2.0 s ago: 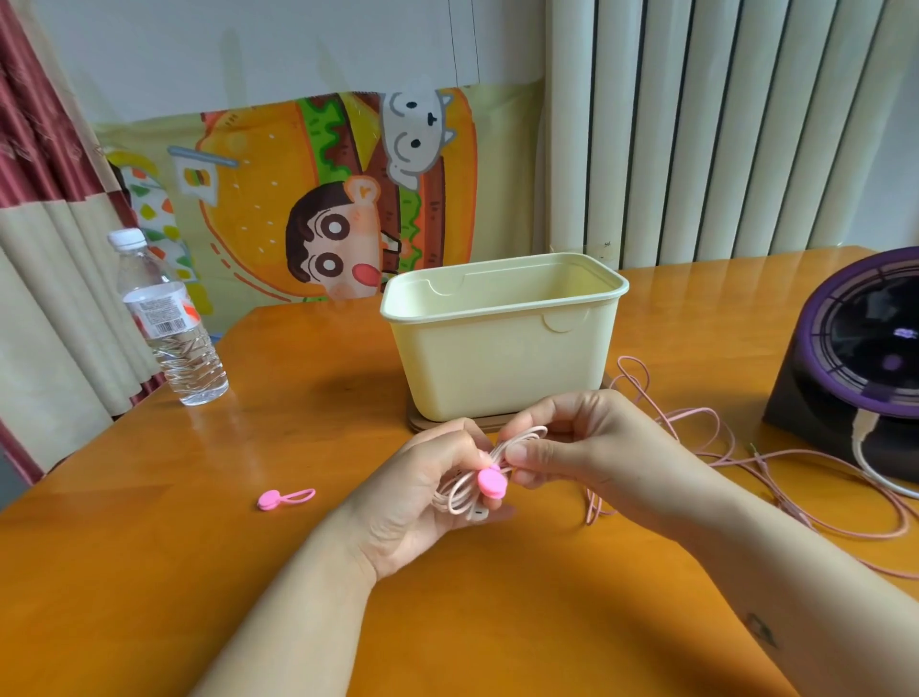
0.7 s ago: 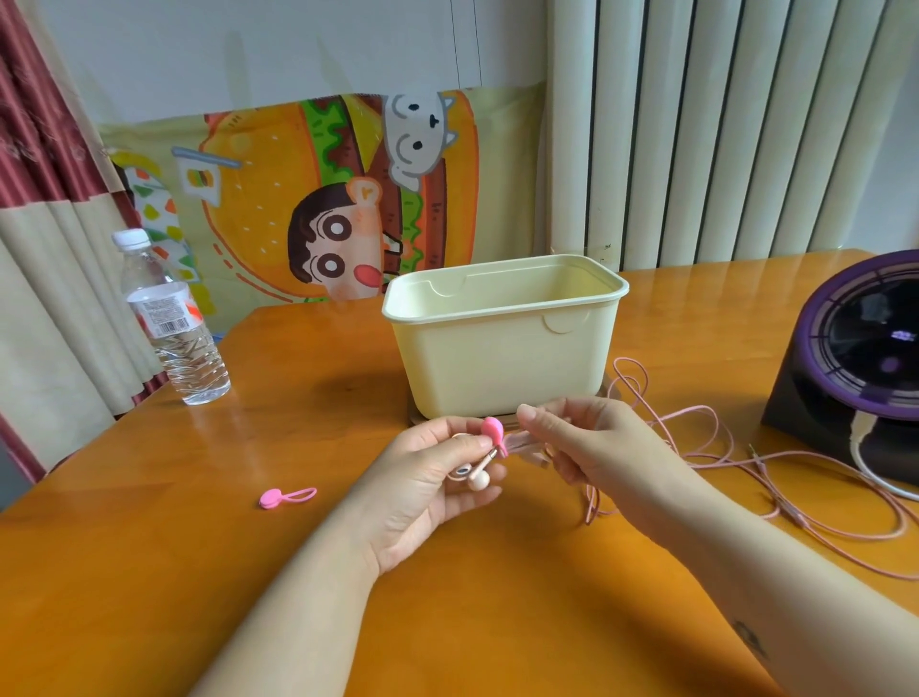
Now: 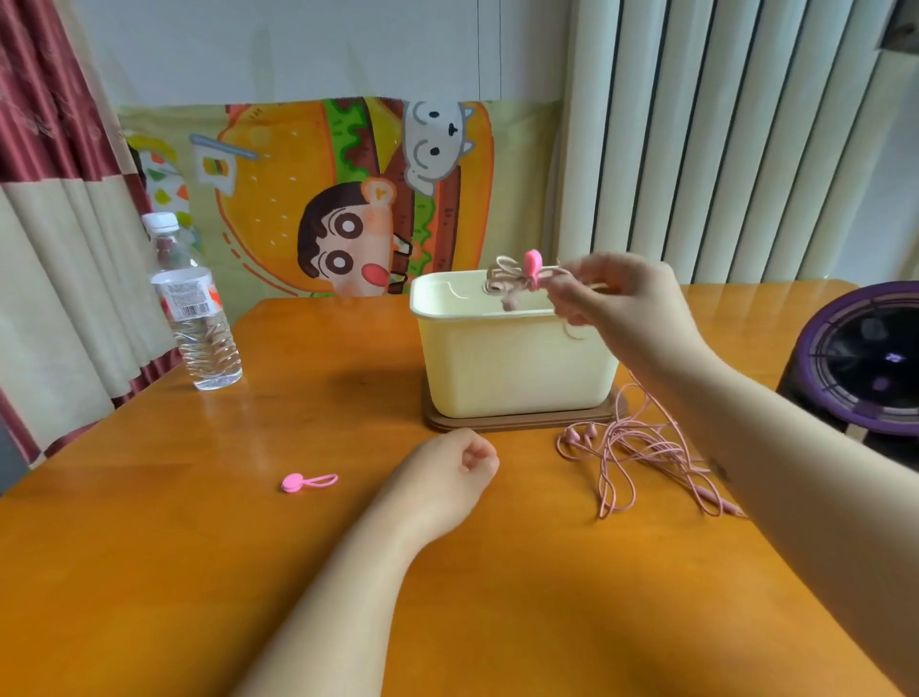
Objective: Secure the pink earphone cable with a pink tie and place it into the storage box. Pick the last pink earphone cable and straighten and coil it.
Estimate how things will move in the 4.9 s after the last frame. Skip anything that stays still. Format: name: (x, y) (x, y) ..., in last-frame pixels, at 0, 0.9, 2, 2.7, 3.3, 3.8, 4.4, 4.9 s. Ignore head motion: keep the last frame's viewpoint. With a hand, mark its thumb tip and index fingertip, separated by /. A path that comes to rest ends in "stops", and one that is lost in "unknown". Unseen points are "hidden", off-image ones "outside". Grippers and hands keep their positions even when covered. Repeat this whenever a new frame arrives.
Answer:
long pink earphone cable: (639, 448) (646, 455) (534, 433) (570, 474) (546, 538) (576, 487) (590, 483) (608, 485)
left hand: (494, 450)/(500, 452) (536, 468)/(549, 468) (294, 341)/(357, 348) (287, 426)/(321, 425) (400, 505)/(444, 472) (319, 436)/(350, 430) (303, 477)/(324, 466) (486, 477)/(489, 401)
right hand: (548, 275)/(550, 278) (639, 483)/(612, 442) (621, 269)/(598, 363) (652, 422)/(677, 384) (578, 490)/(542, 477) (566, 407)/(558, 432) (615, 332)/(606, 348) (536, 374)/(531, 392)

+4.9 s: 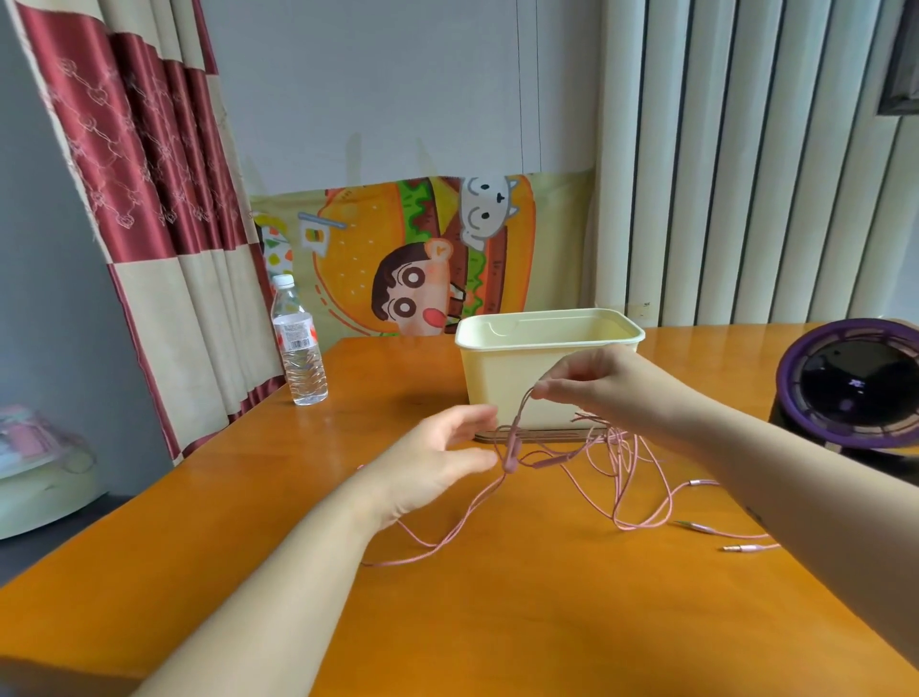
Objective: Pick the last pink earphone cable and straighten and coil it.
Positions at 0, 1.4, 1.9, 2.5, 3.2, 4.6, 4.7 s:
long pink earphone cable: (574, 457) (535, 497) (536, 497) (542, 489) (523, 485) (501, 498) (505, 500)
left hand: (495, 454)/(502, 404) (506, 428)/(514, 411) (477, 405)/(491, 409) (479, 407)/(497, 420) (376, 419)/(390, 420) (498, 392)/(524, 388) (515, 398)/(536, 400)
right hand: (528, 382)/(527, 395) (535, 408)/(532, 420) (520, 414)/(521, 429) (533, 416)/(546, 438) (605, 339)/(595, 360) (549, 425)/(553, 441) (530, 413)/(522, 386)

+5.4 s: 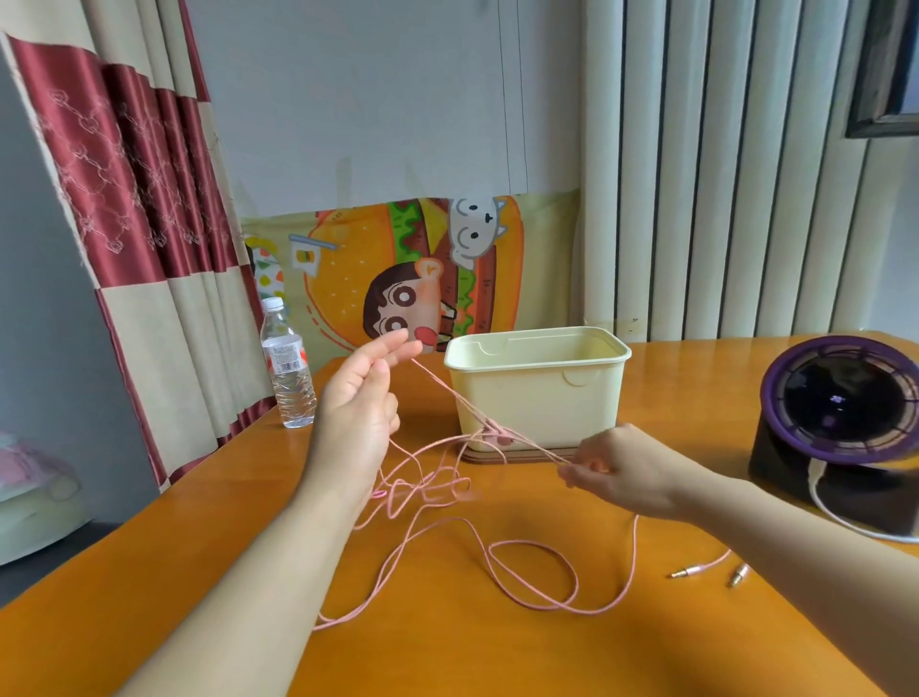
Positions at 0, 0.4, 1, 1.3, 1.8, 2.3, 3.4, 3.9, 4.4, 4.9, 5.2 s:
long pink earphone cable: (459, 496) (482, 505) (492, 530) (483, 524) (479, 527) (498, 525) (497, 522) (500, 520) (491, 521) (478, 503) (466, 512)
left hand: (381, 356)/(409, 328) (402, 347)/(437, 322) (468, 385)/(507, 393) (440, 403)/(464, 397) (427, 404)/(445, 365) (479, 455)/(492, 386) (439, 376)/(471, 372) (478, 369)/(511, 370) (408, 409)/(438, 403) (315, 365)/(393, 399) (319, 375)/(392, 423)
right hand: (555, 462)/(565, 482) (549, 514)/(578, 478) (484, 463)/(484, 477) (572, 395)/(559, 406) (554, 448)/(546, 452) (569, 293)/(549, 322) (526, 397)/(542, 402) (498, 404)/(501, 411) (588, 318)/(592, 324) (664, 319)/(574, 355) (619, 299)/(563, 356)

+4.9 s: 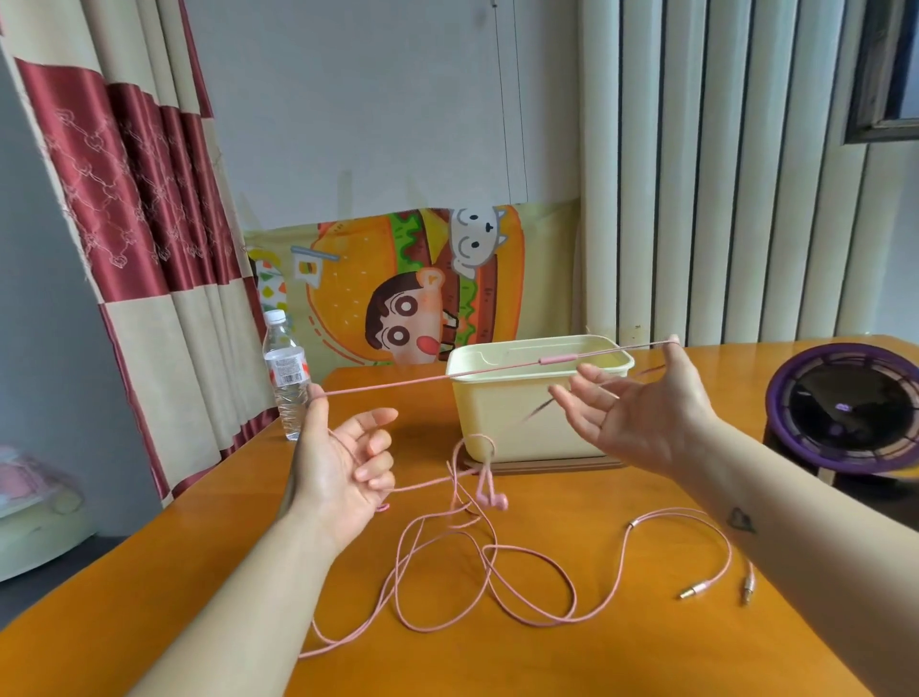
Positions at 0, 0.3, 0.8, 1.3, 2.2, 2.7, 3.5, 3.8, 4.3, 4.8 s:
long pink earphone cable: (481, 517) (469, 527) (485, 545) (487, 545) (482, 549) (481, 548) (486, 549) (488, 551) (508, 540) (513, 548)
left hand: (316, 380)/(394, 413) (320, 389)/(393, 437) (453, 450)/(456, 489) (445, 447)/(457, 459) (446, 386)/(447, 383) (393, 383)/(408, 403) (440, 383)/(443, 381) (378, 371)/(387, 382) (467, 405)/(477, 390) (382, 403)/(401, 429)
right hand: (666, 329)/(576, 366) (620, 310)/(564, 367) (605, 294)/(555, 359) (566, 314)/(547, 373) (505, 369)/(495, 390) (578, 371)/(580, 358) (535, 359)/(521, 368) (617, 319)/(610, 320) (460, 421)/(451, 429) (586, 358)/(579, 370)

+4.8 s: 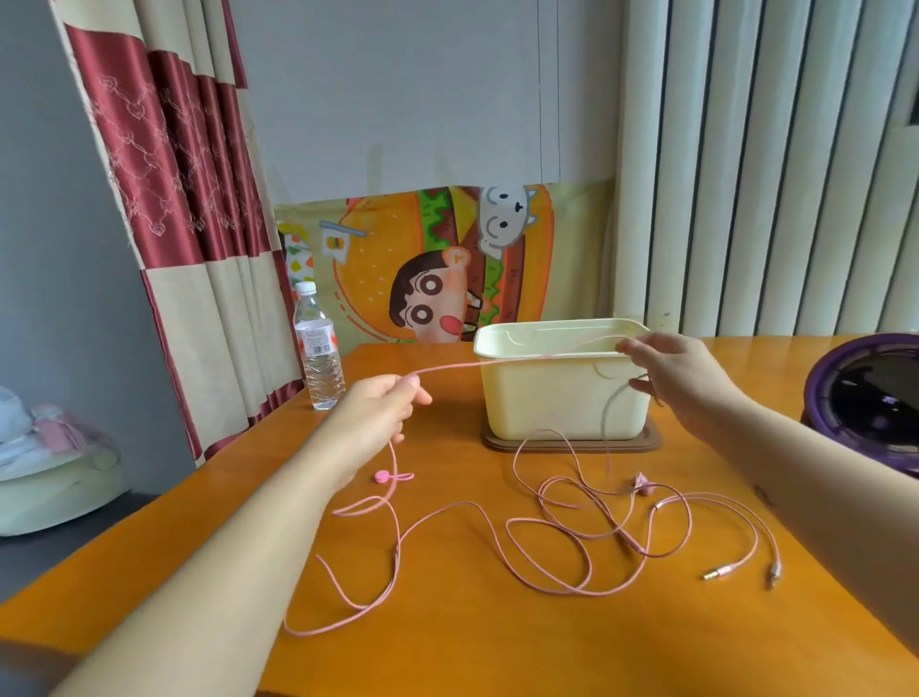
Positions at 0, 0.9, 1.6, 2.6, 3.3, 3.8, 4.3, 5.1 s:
long pink earphone cable: (538, 520) (518, 519) (534, 514) (508, 516) (523, 496) (509, 505) (514, 492) (515, 488)
left hand: (415, 373)/(432, 399) (404, 467)/(427, 474) (529, 341)/(563, 375) (447, 374)/(475, 362) (523, 394)/(561, 418) (439, 360)/(469, 351) (517, 398)/(550, 421) (492, 382)/(528, 399)
right hand: (620, 338)/(611, 350) (607, 512)/(600, 508) (525, 328)/(502, 339) (482, 465)/(495, 486) (514, 356)/(527, 374) (483, 437)/(491, 465) (508, 379)/(531, 400) (497, 387)/(513, 412)

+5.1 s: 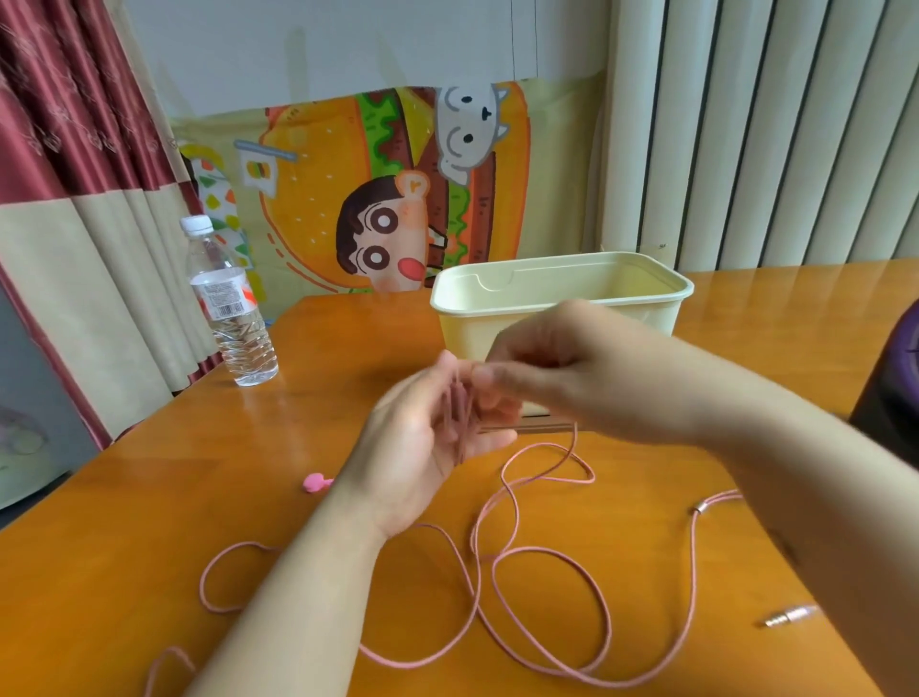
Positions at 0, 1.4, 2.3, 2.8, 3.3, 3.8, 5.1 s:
long pink earphone cable: (495, 525) (502, 491) (502, 492) (447, 496) (486, 491) (479, 462) (484, 457)
left hand: (454, 355)/(510, 378) (491, 363)/(554, 382) (513, 393)/(559, 444) (373, 334)/(413, 310) (471, 371)/(516, 411) (476, 388)/(501, 436) (459, 353)/(497, 368)
right hand: (461, 372)/(489, 407) (494, 364)/(513, 408) (497, 356)/(525, 380) (465, 457)/(456, 484) (502, 336)/(481, 374) (529, 321)/(506, 347) (481, 428)/(497, 443)

